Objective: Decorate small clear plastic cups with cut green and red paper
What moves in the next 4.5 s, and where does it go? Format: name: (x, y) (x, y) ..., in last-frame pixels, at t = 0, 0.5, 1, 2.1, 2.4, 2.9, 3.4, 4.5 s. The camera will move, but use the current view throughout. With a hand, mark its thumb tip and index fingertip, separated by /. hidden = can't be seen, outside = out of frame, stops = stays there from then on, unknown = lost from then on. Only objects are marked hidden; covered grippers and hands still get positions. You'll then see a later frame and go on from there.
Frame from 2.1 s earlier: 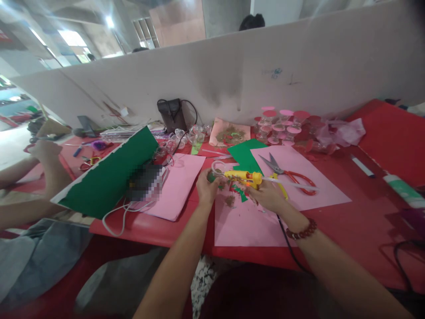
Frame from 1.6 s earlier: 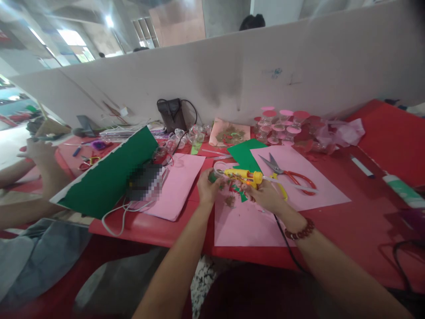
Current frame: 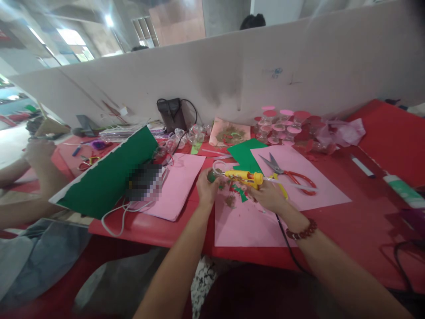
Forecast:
yellow hot glue gun: (249, 177) (250, 177) (251, 175) (277, 165) (283, 163) (316, 173) (326, 181) (326, 181)
small clear plastic cup: hidden (214, 171) hidden (212, 169) (212, 168) (212, 168) (213, 168) (221, 178)
small green paper piece: hidden hidden hidden hidden (242, 170) (242, 170) (241, 170) (225, 167)

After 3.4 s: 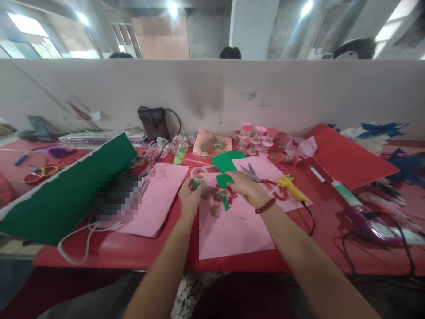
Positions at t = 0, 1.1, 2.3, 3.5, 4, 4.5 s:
small clear plastic cup: (197, 178) (205, 188) (206, 189) hidden (206, 187) (208, 191)
small green paper piece: (224, 180) (210, 177) (210, 178) hidden (209, 177) (209, 181)
scissors with red and yellow handles: (258, 181) (258, 181) (258, 181) (258, 181) (257, 182) (223, 185)
left hand: (206, 183)/(201, 178) (212, 189)/(207, 186) (213, 191)/(210, 186) unknown
right hand: (229, 184)/(226, 176) (218, 188)/(212, 184) (218, 191)/(210, 177) (279, 193)/(281, 198) (258, 192)/(265, 187) (236, 198)/(231, 178)

